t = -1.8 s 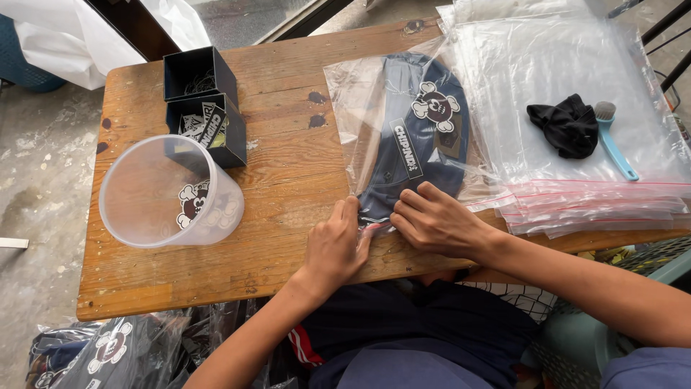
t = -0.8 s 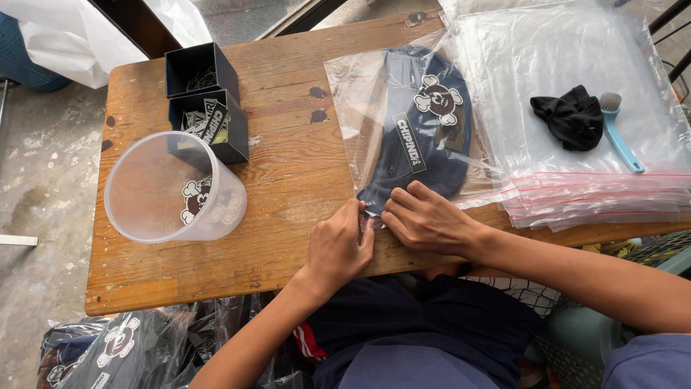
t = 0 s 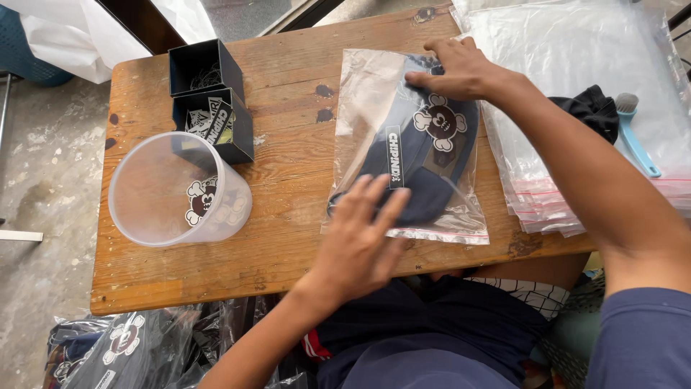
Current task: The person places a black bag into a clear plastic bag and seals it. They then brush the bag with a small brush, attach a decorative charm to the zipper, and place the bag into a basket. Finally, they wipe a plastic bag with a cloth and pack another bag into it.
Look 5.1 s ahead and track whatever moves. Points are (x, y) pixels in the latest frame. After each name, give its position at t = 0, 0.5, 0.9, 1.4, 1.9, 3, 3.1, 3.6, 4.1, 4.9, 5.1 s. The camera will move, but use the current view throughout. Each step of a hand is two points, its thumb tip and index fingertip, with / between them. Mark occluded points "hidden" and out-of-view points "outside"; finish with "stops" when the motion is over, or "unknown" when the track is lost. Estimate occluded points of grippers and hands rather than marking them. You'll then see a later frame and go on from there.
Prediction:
navy pouch with skull tag in clear zip bag: (416, 146) (468, 150) (454, 160) (443, 169) (406, 166) (400, 179) (400, 179) (403, 177) (425, 115) (408, 106) (403, 102)
left hand: (407, 240)/(406, 192) (445, 216)/(437, 161) (452, 210)/(453, 158) (454, 202)/(457, 160) (440, 197)/(423, 196) (393, 202)/(383, 153) (393, 203)/(383, 154) (339, 191)/(340, 133) (335, 200)/(348, 173) (381, 215)/(374, 196) (379, 205)/(374, 197)
right hand: (407, 77)/(426, 44) (497, 102)/(534, 67) (457, 139)/(503, 92) (463, 143)/(439, 119) (398, 168)/(395, 135) (393, 216)/(391, 154) (393, 216)/(390, 155) (416, 182)/(401, 132) (501, 53)/(519, 30) (407, 195)/(411, 197) (405, 188)/(406, 190)

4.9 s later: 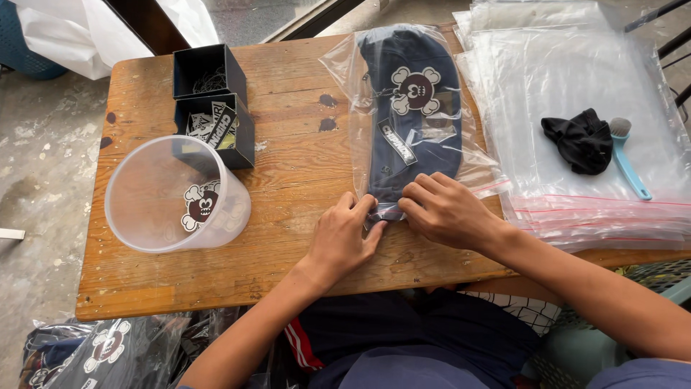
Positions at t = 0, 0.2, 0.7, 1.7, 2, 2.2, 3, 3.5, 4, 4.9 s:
navy pouch with skull tag in clear zip bag: (412, 121) (409, 117) (411, 116) (413, 118) (411, 121) (413, 122) (409, 125) (380, 171) (362, 245) outside
left hand: (382, 227)/(375, 208) (380, 217)/(376, 209) (377, 219)/(374, 211) (371, 226)/(372, 205) (368, 232)/(371, 207) (367, 232)/(370, 204) (355, 220)/(362, 221) (305, 252)/(310, 258) (272, 284)/(254, 293) outside
right hand: (409, 209)/(413, 210) (408, 202)/(408, 204) (406, 209)/(408, 210) (387, 210)/(395, 217) (385, 214)/(392, 219) (381, 214)/(385, 219) (376, 220)/(383, 220) (364, 100)/(366, 54) (381, 150)/(366, 139) outside

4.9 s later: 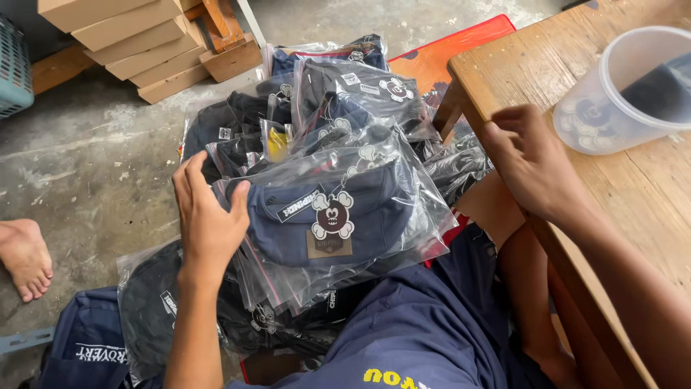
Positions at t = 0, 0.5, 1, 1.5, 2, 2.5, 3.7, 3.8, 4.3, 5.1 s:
navy pouch with skull tag in clear zip bag: (329, 211) (440, 261) hidden hidden hidden hidden hidden hidden hidden hidden
black pouch with white label: hidden outside outside outside outside outside (679, 320) (679, 329) outside outside
left hand: (242, 185)/(205, 155) (577, 336)/(601, 334) outside outside outside outside outside outside outside outside
right hand: (491, 126)/(494, 122) outside outside outside outside outside outside outside outside outside

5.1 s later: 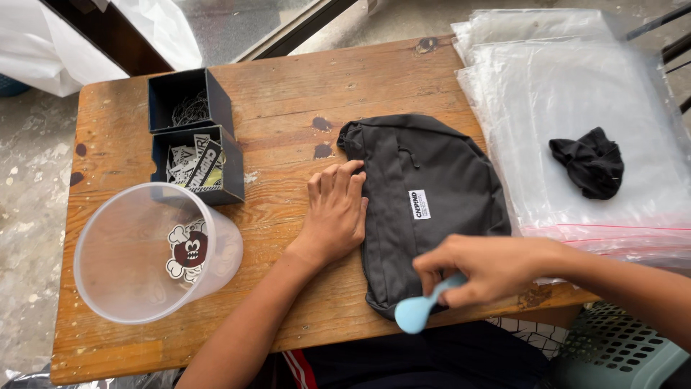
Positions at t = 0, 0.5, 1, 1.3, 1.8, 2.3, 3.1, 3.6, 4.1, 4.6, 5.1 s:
black pouch with white label: (426, 207) (424, 209) (426, 211) (421, 212) (427, 217) (426, 218) (429, 219) (431, 222) (434, 221) (433, 223) (428, 218)
small light blue brush: (432, 299) (407, 248) (425, 280) (433, 217) (446, 211) (418, 190) (497, 225) (509, 221) (467, 164) (431, 96) (438, 316)
left hand: (363, 201)/(365, 178) (362, 198)/(362, 180) (365, 202)/(363, 184) (365, 204)/(363, 184) (417, 222)/(390, 224) (392, 213)/(387, 217) (430, 231)/(398, 222) (431, 235)/(402, 224) (430, 236)/(412, 203) (424, 230)/(411, 204) (364, 205)/(380, 189)
right hand: (442, 300)/(430, 299) (420, 248)/(413, 246) (439, 283)/(424, 277) (445, 232)/(439, 222) (467, 215)/(462, 212) (426, 199)/(427, 189) (524, 239)/(513, 226) (531, 233)/(520, 222) (493, 176)/(479, 160) (448, 108)/(439, 95) (457, 318)/(440, 312)

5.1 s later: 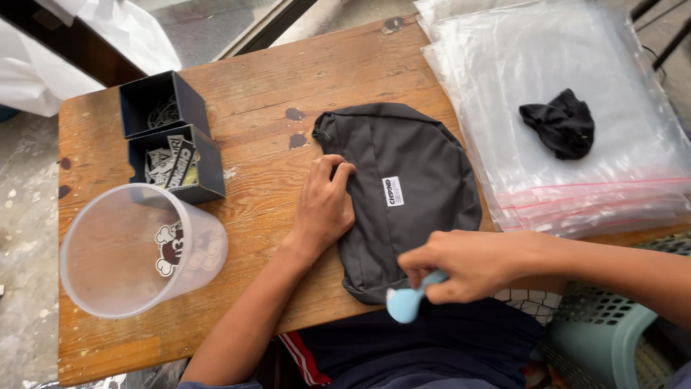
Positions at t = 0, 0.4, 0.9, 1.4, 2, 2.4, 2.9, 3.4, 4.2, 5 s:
black pouch with white label: (402, 198) (403, 202) (398, 201) (384, 171) (387, 191) (387, 188) stops
small light blue brush: (421, 292) (509, 195) (470, 212) (476, 87) (430, 92) (346, 140) (373, 234) (336, 110) (464, 144) (409, 231)
left hand: (339, 192)/(352, 174) (399, 233)/(388, 197) (383, 234)/(382, 196) (343, 225)/(342, 221) (332, 175)/(308, 189) (320, 165)/(310, 137) (317, 162)/(311, 133) (322, 165)/(309, 138) (367, 190)/(371, 166) (365, 190)/(373, 168)
right hand: (431, 290)/(416, 286) (525, 205)/(526, 196) (487, 219)/(465, 202) (462, 114)/(470, 123) (423, 113)/(444, 99) (350, 139)/(344, 134) (384, 243)/(372, 238) (342, 115)/(336, 108) (468, 153)/(467, 149) (421, 236)/(402, 231)

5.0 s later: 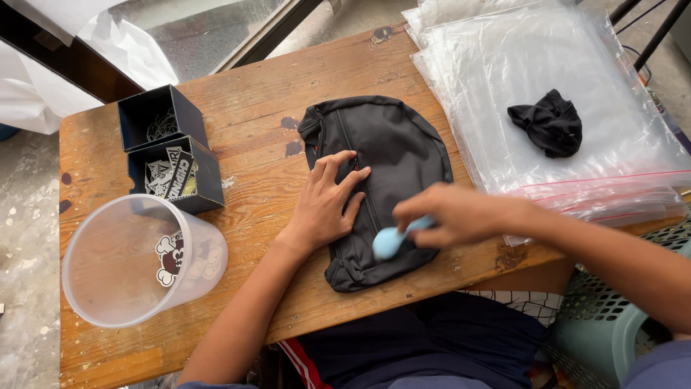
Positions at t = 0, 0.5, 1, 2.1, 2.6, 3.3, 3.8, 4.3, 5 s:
black pouch with white label: (380, 189) (383, 190) (383, 192) (390, 195) (391, 195) (386, 200) (392, 198) (390, 198) (385, 198)
small light blue brush: (406, 232) (402, 137) (380, 200) (420, 79) (432, 81) (472, 95) (520, 224) (478, 175) (464, 164)
left hand: (361, 194)/(369, 172) (362, 195)/(360, 162) (332, 187)/(342, 159) (355, 201)/(353, 163) (356, 198)/(348, 170) (412, 129)/(420, 126) (425, 128)/(425, 111) (440, 180)/(432, 190) (363, 206)/(357, 188)
right hand: (418, 236)/(399, 232) (413, 147)/(402, 136) (387, 210)/(374, 199) (431, 89)/(419, 83) (435, 86)/(435, 79) (479, 101)/(473, 90) (534, 227)/(520, 229) (481, 182)/(477, 172) (481, 179)/(464, 162)

